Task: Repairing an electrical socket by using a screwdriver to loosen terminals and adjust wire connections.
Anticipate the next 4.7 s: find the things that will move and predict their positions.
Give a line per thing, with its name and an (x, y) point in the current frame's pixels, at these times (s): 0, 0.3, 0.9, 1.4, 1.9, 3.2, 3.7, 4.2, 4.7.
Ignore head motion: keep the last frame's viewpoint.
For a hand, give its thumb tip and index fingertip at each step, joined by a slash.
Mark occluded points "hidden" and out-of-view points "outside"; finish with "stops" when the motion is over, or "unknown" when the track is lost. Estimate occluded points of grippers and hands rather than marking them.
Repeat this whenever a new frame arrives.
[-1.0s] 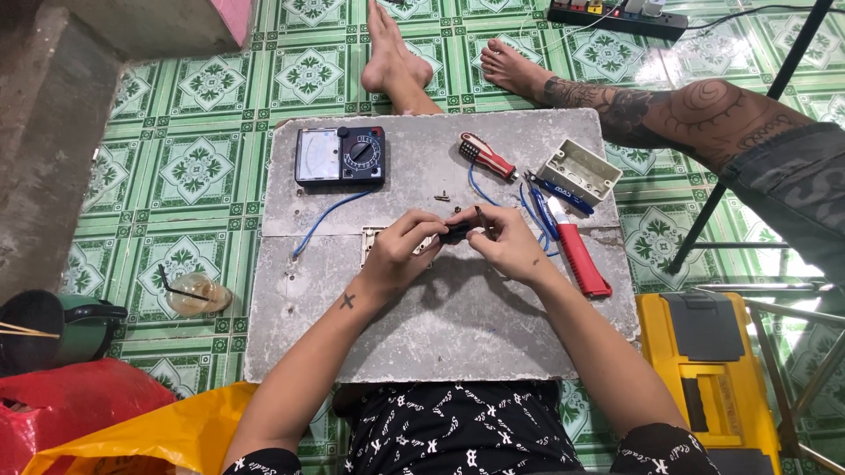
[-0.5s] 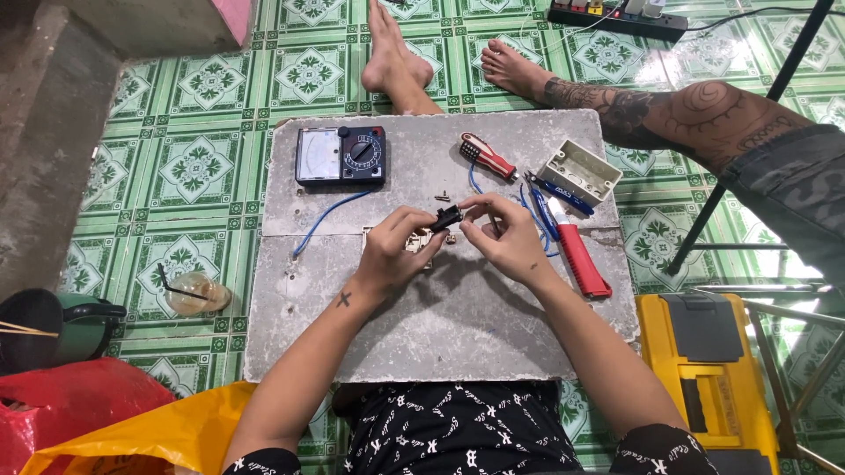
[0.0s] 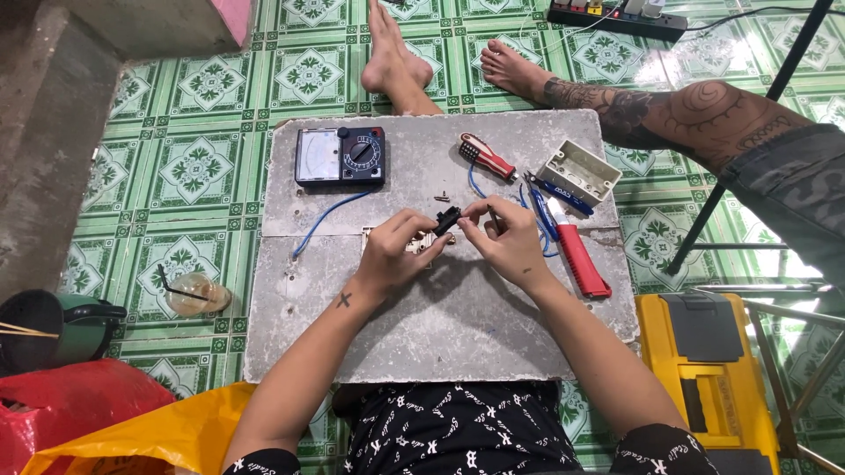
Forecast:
small black socket terminal block: (448, 220) (448, 220) (448, 218) (453, 219) (452, 228) (445, 214) (445, 214) (441, 210) (443, 200)
small brass terminal piece: (450, 239) (450, 239) (450, 239) (450, 239) (450, 239) (450, 239) (450, 239) (450, 231) (455, 209)
left hand: (444, 233)/(433, 227) (445, 234)/(435, 230) (444, 232)/(434, 227) (435, 232)/(441, 224) (436, 236)/(446, 224) (410, 206)/(431, 210) (403, 201)/(423, 213) (405, 210)/(406, 220) (396, 266)/(404, 227)
right hand: (464, 221)/(464, 214) (464, 220)/(466, 216) (465, 220)/(462, 211) (471, 215)/(464, 209) (471, 217)/(464, 210) (468, 272)/(463, 258) (457, 270)/(447, 255) (456, 235)/(448, 217) (459, 222)/(452, 197)

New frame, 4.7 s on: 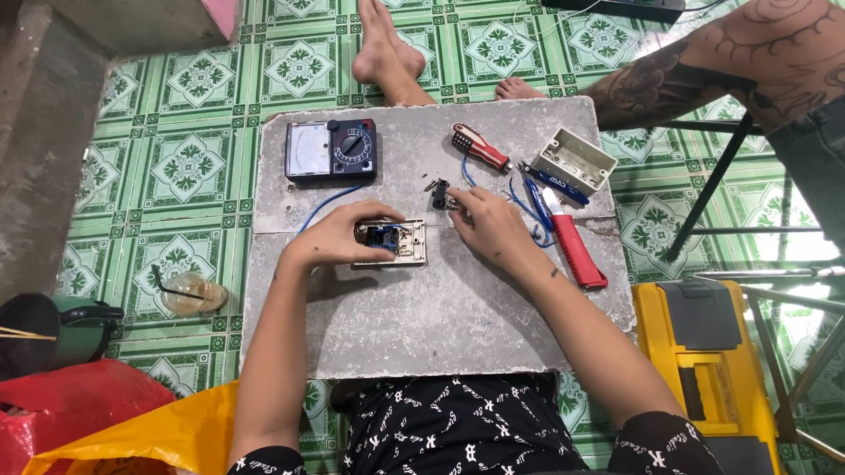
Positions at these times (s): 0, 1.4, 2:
cream socket plate with blue wiring: (392, 243) (408, 236) (409, 236)
left hand: (393, 262)/(401, 223) (401, 252)/(398, 235) (400, 252)/(398, 240)
right hand: (457, 215)/(450, 191) (437, 253)/(430, 244) (433, 252)/(430, 247)

